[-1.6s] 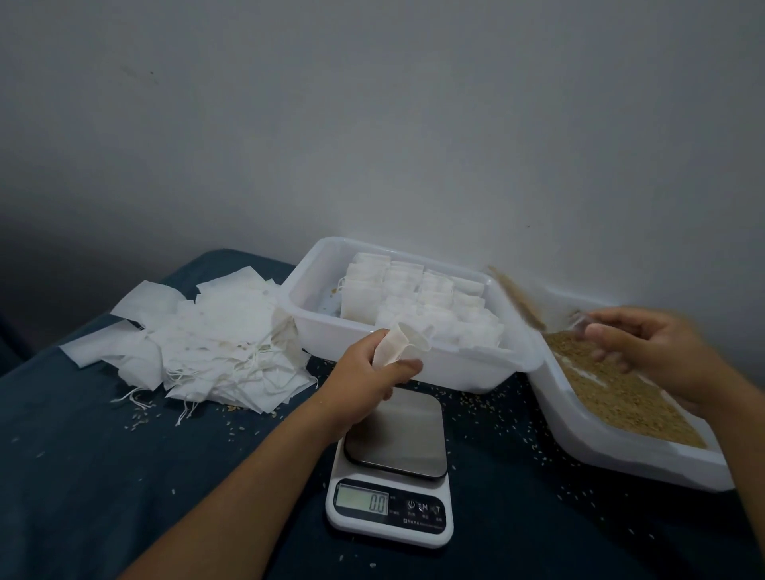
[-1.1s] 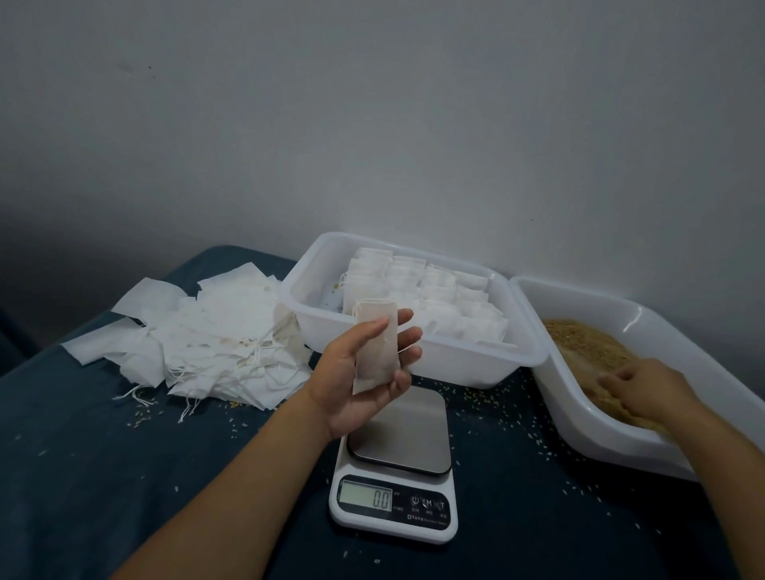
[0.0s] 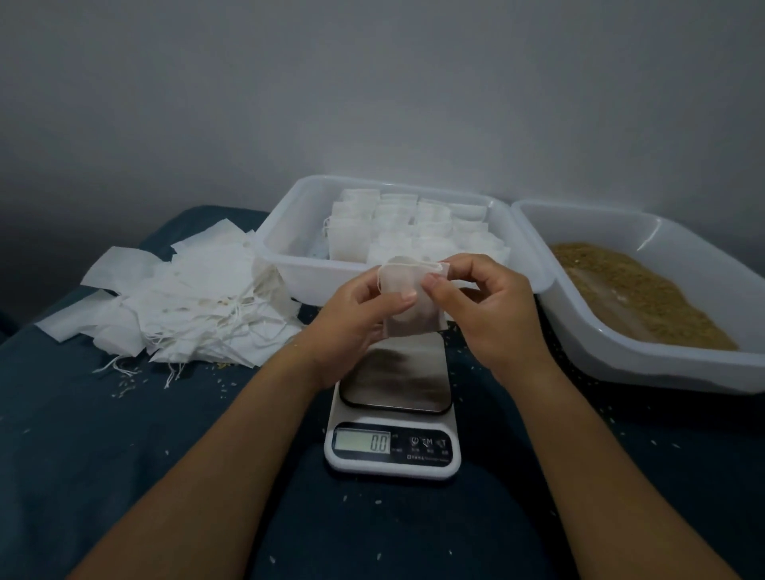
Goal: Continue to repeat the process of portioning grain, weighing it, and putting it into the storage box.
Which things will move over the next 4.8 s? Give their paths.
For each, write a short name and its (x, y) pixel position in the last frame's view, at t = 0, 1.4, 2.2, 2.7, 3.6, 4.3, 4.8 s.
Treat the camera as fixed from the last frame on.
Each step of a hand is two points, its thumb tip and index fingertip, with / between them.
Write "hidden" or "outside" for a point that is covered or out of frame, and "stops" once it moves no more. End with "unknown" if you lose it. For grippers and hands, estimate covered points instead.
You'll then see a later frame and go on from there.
white drawstring filter pouch: (414, 297) (415, 311) (399, 346) (398, 345) (400, 345) (437, 266) (472, 220)
left hand: (415, 293)/(427, 278) (394, 290)/(392, 306) (371, 308)/(366, 315) (341, 310)/(343, 311) (349, 300)/(349, 301) (417, 279)/(434, 286) (462, 234)/(461, 231)
right hand: (429, 273)/(433, 278) (440, 292)/(451, 300) (436, 310)/(438, 305) (456, 319)/(452, 327) (409, 309)/(416, 318) (443, 208)/(450, 215) (525, 192)/(503, 201)

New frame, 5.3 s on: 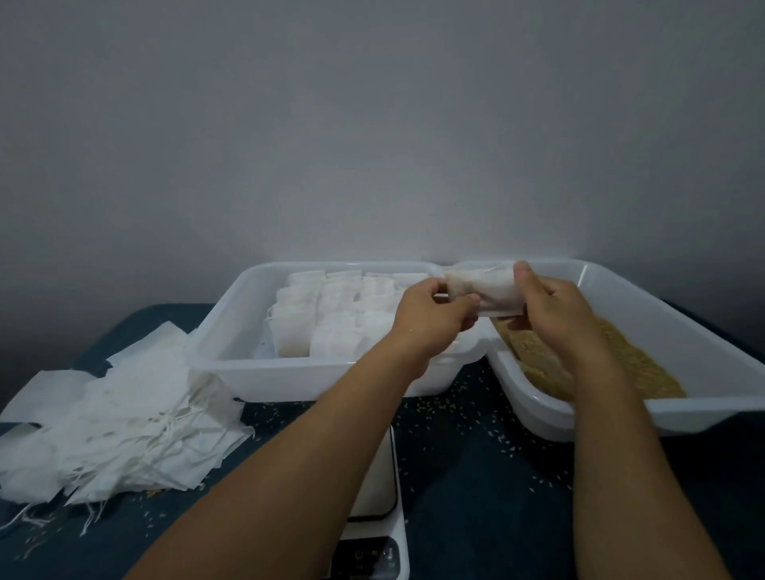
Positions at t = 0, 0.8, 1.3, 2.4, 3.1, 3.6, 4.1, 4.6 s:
white drawstring filter pouch: (483, 289) (492, 293) (483, 294) (396, 313) (359, 343) (348, 397) (347, 436) (353, 432)
left hand: (474, 298)/(468, 295) (482, 304)/(476, 300) (478, 303)/(471, 301) (422, 355)/(408, 340) (344, 344)/(347, 351) (323, 398)/(321, 392) (321, 436)/(324, 401) (288, 403)/(286, 394)
right hand: (521, 259)/(498, 290) (548, 258)/(521, 304) (525, 261)/(503, 299) (415, 266)/(405, 256) (364, 330)/(353, 291) (366, 389)/(362, 379) (366, 426)/(363, 412) (395, 396)/(396, 405)

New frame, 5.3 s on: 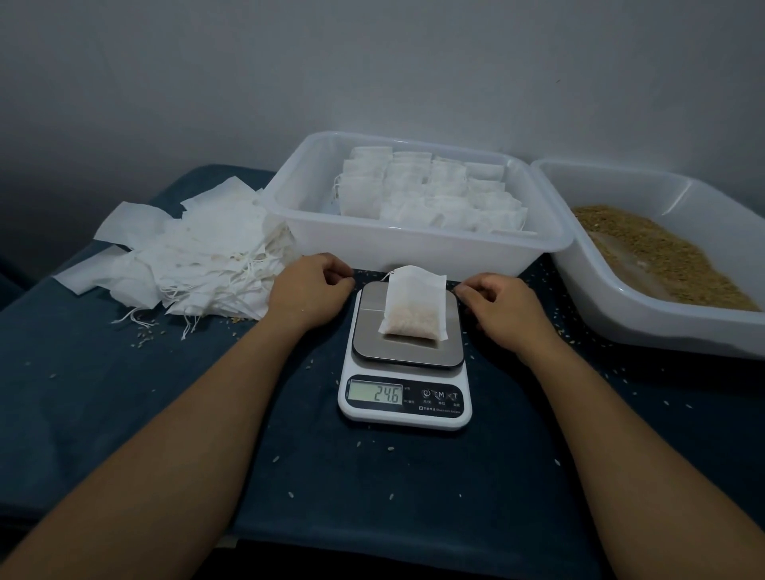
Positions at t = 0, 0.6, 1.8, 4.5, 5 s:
white drawstring filter pouch: (415, 305) (415, 308) (390, 221) hidden hidden
white drawstring filter pouch: hidden hidden hidden (216, 245) (217, 201)
right hand: (458, 286)/(454, 293) (427, 274)/(430, 285) (377, 190)/(372, 203) (238, 231)/(245, 240) (263, 198)/(257, 204)

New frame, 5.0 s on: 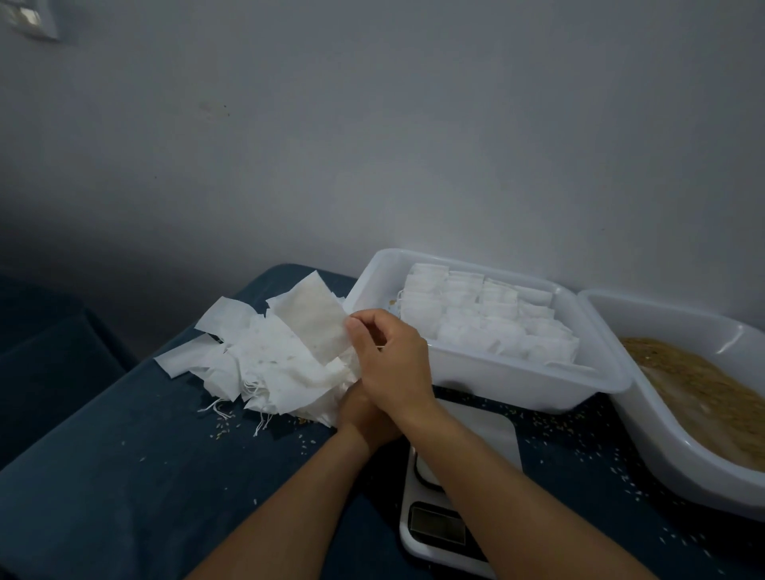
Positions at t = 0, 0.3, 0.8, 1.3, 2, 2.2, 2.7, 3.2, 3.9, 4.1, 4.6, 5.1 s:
clear plastic scoop: (691, 409) (691, 409) (691, 409) (691, 409) (691, 409) (691, 409) (691, 409) (691, 409) (691, 409) (691, 409) (691, 409) (678, 397)
white drawstring filter pouch: (314, 317) (368, 314) (489, 384) (494, 380) (497, 382) (499, 400) (500, 403) (488, 387) (513, 409) (522, 399) (543, 406) (528, 403)
right hand: (352, 318)/(345, 322) (404, 307)/(394, 310) (528, 375)/(522, 365) (522, 385)/(517, 373) (502, 398)/(512, 359) (503, 397)/(512, 357) (506, 403)/(513, 358) (517, 405)/(520, 375) (537, 418)/(529, 416) (549, 402)/(526, 393) (690, 342)/(693, 330) (691, 418)/(721, 439)

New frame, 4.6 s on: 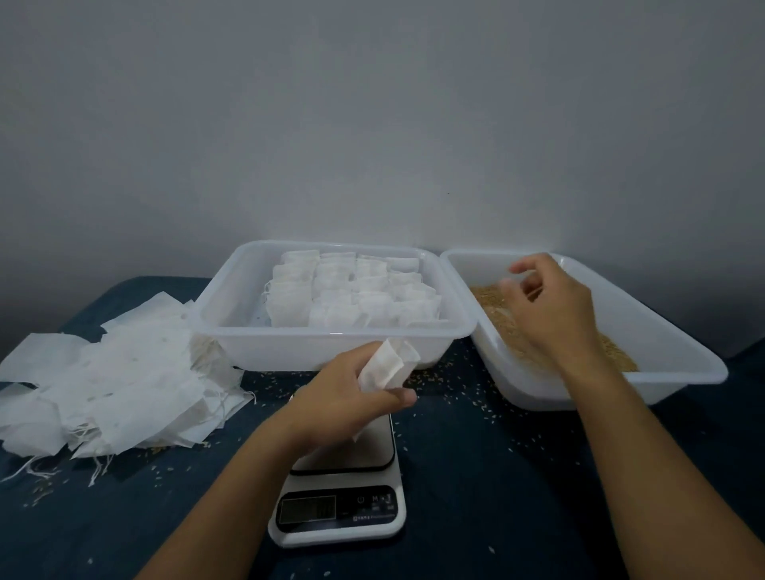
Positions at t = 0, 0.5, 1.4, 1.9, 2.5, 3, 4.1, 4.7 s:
clear plastic scoop: (508, 329) (514, 328) (510, 297) (457, 279) (412, 332) (403, 344) (403, 335) (413, 333)
white drawstring filter pouch: (387, 367) (378, 368) (368, 362) (342, 352) (337, 356) (349, 370) (347, 368) (341, 361)
left hand: (414, 393)/(408, 376) (398, 385)/(381, 377) (390, 372)/(376, 370) (369, 362)/(354, 356) (359, 370)/(343, 363) (369, 383)/(358, 370) (371, 380)/(357, 375) (367, 368)/(354, 363)
right hand: (504, 280)/(507, 270) (527, 343)/(549, 354) (522, 299)/(531, 324) (494, 299)/(486, 303) (477, 339)/(461, 313) (461, 344)/(446, 320) (466, 331)/(445, 309) (479, 331)/(463, 313)

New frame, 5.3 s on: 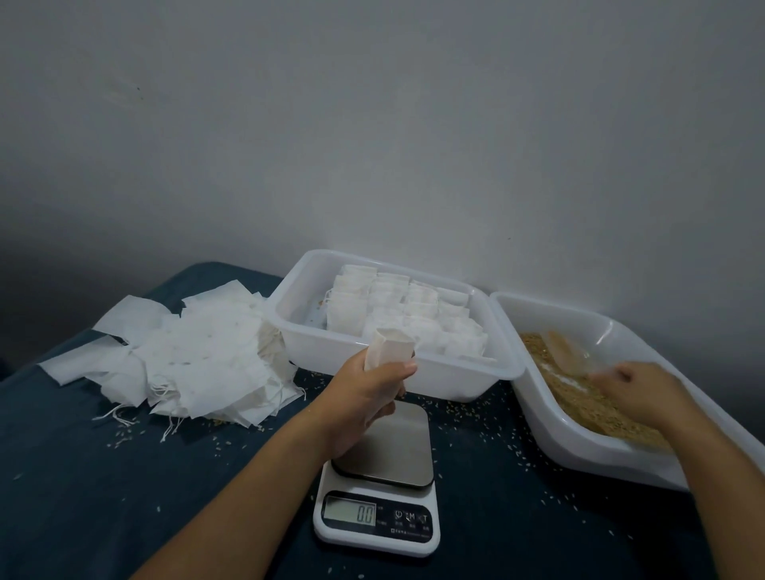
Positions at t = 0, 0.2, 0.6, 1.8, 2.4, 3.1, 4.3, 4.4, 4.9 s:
clear plastic scoop: (574, 358) (567, 387) stops
white drawstring filter pouch: (390, 355) (388, 377) (385, 380) (408, 383) (420, 362) (436, 358) (565, 331) (565, 330) (558, 335)
left hand: (419, 370)/(413, 360) (421, 373)/(418, 366) (407, 355)/(419, 369) (404, 367)/(409, 372) (419, 392)/(419, 373) (433, 378)/(436, 367) (553, 346)/(556, 333) (551, 346)/(555, 333) (551, 352)/(553, 334)
right hand: (589, 370)/(607, 396) (579, 400)/(597, 415) (559, 324)/(561, 309) (421, 378)/(421, 383) (441, 358)/(442, 359) (473, 347)/(469, 351) (596, 342)/(591, 349) (595, 342)/(591, 349) (589, 343)/(584, 349)

